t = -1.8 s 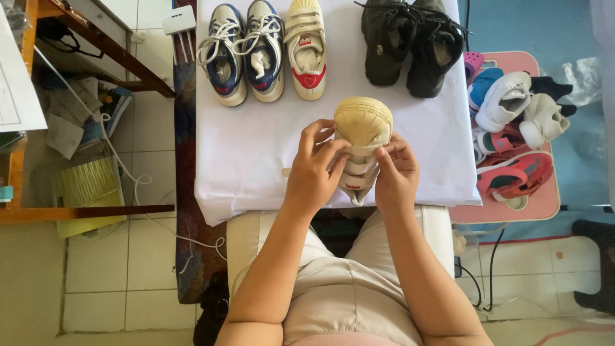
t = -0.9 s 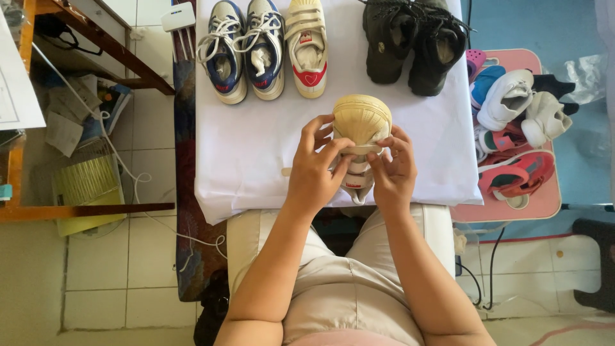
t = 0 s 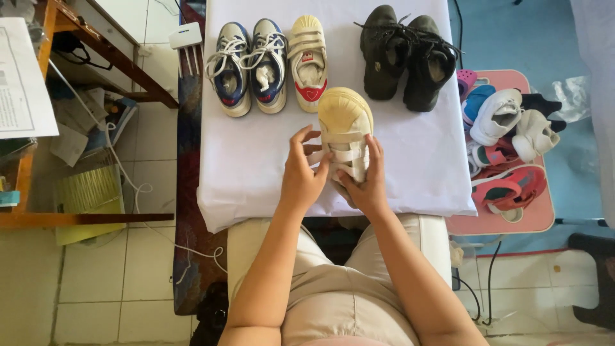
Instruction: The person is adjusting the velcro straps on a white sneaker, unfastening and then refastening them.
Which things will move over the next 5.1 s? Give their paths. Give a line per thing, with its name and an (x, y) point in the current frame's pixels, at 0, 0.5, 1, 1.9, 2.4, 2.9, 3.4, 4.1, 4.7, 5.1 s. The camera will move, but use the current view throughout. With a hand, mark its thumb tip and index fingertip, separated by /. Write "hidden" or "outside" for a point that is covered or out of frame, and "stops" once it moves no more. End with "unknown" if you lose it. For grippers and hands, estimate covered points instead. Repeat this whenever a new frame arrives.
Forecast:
white velcro sneaker with yellowed toe: (347, 144) (351, 149) (351, 145) (354, 146) (352, 147) (356, 147) (367, 147) (361, 148) stops
left hand: (332, 155)/(313, 128) (325, 162)/(317, 161) (320, 164)/(314, 153) (336, 162)/(332, 151) (331, 158)/(329, 149) (339, 161)/(336, 151) (359, 167)/(356, 159) (354, 170)/(349, 160) (351, 172)/(347, 158) (345, 172)/(344, 161)
right hand: (339, 172)/(371, 135) (343, 179)/(377, 143) (345, 173)/(378, 141) (346, 173)/(379, 141) (345, 173)/(377, 141) (349, 174)/(381, 142) (361, 169)/(365, 155) (361, 169)/(363, 160) (358, 168)/(367, 158) (365, 172)/(399, 143)

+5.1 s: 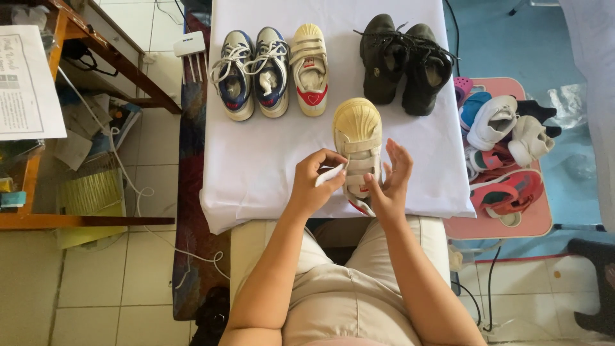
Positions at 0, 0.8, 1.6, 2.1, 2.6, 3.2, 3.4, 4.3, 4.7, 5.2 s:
left hand: (345, 174)/(344, 163) (348, 171)/(350, 158) (345, 168)/(348, 156) (351, 170)/(350, 159) (351, 170)/(348, 159) (355, 172)/(352, 163) (357, 173)/(354, 162) (355, 178)/(355, 163) (349, 175)/(344, 160) (347, 173)/(347, 164)
right hand: (364, 174)/(397, 147) (349, 173)/(391, 136) (344, 174)/(386, 136) (348, 182)/(379, 149) (373, 167)/(376, 168) (373, 167)/(378, 175) stops

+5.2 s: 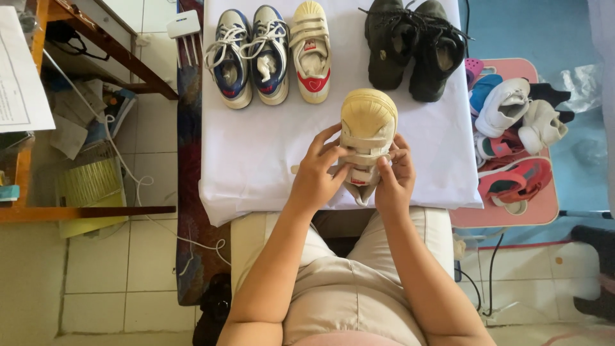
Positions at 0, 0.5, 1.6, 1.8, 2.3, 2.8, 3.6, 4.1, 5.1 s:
left hand: (352, 164)/(352, 155) (350, 162)/(350, 155) (360, 159)/(345, 143) (361, 161)/(345, 151) (355, 157)/(346, 151) (357, 162)/(340, 149) (356, 162)/(354, 156) (364, 165)/(362, 155) (362, 163)/(360, 154)
right hand: (382, 157)/(388, 164) (382, 159)/(388, 164) (389, 158)/(394, 165) (389, 160)/(397, 164) (394, 159)/(396, 165) (388, 160)/(392, 166) (392, 158)/(391, 163) (381, 161)/(393, 160) (372, 162)/(376, 152)

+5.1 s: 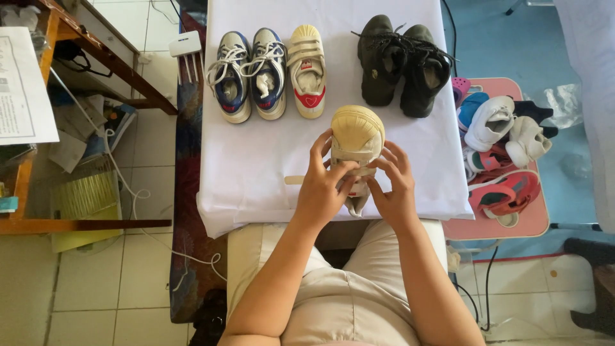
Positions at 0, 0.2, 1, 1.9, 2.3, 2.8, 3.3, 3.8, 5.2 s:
left hand: (356, 175)/(354, 166) (357, 173)/(355, 166) (353, 168)/(349, 155) (356, 165)/(353, 161) (348, 167)/(345, 160) (344, 168)/(340, 161) (354, 168)/(350, 162) (346, 167)/(342, 159) (350, 172)/(350, 167)
right hand: (365, 174)/(369, 164) (366, 172)/(370, 164) (359, 180)/(366, 170) (356, 182)/(362, 174) (359, 182)/(365, 173) (365, 186)/(367, 173) (407, 171)/(405, 199) (425, 163)/(424, 190) (369, 172)/(379, 165)

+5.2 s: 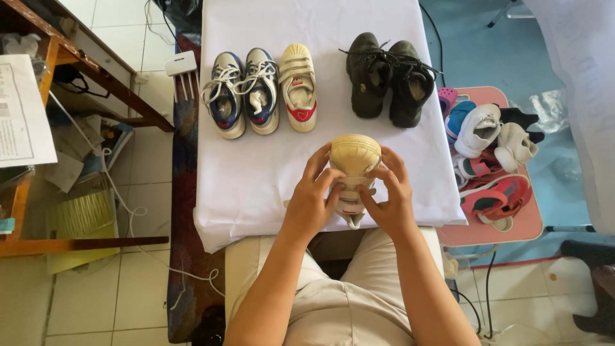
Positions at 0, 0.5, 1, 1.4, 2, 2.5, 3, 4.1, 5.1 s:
left hand: (342, 184)/(342, 179) (345, 185)/(344, 179) (347, 185)/(349, 179) (339, 188)/(340, 176) (340, 186)/(340, 179) (346, 185)/(346, 178) (341, 183)/(339, 172) (348, 180)/(347, 174) (338, 176)/(321, 167)

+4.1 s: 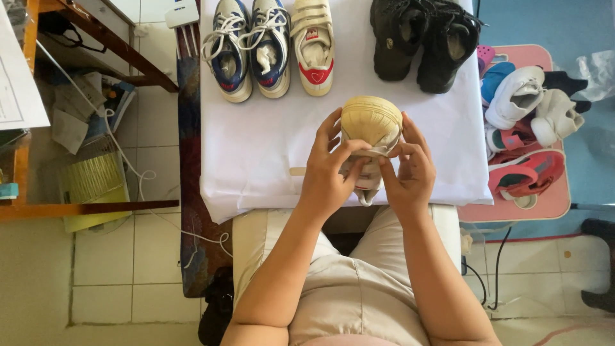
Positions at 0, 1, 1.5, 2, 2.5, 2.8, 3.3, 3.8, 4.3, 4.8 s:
white velcro sneaker with yellowed toe: (369, 146) (369, 147) (372, 149) (374, 148) (372, 145) (379, 135) (373, 136) (373, 138) (372, 139) (369, 140)
left hand: (368, 155)/(367, 147) (357, 149)/(338, 139) (356, 152)/(346, 148) (357, 149)/(349, 147) (352, 143)/(346, 141) (358, 163)/(355, 140) (352, 154)/(350, 144) (352, 155)/(349, 145) (363, 162)/(360, 150) (361, 160)/(362, 151)
right hand: (383, 151)/(393, 158) (387, 146)/(395, 154) (389, 150)/(398, 155) (389, 150)/(399, 155) (355, 177)/(400, 136) (365, 162)/(413, 125) (365, 158)/(393, 152) (388, 155)/(396, 156) (388, 155)/(396, 160) (380, 157)/(389, 155)

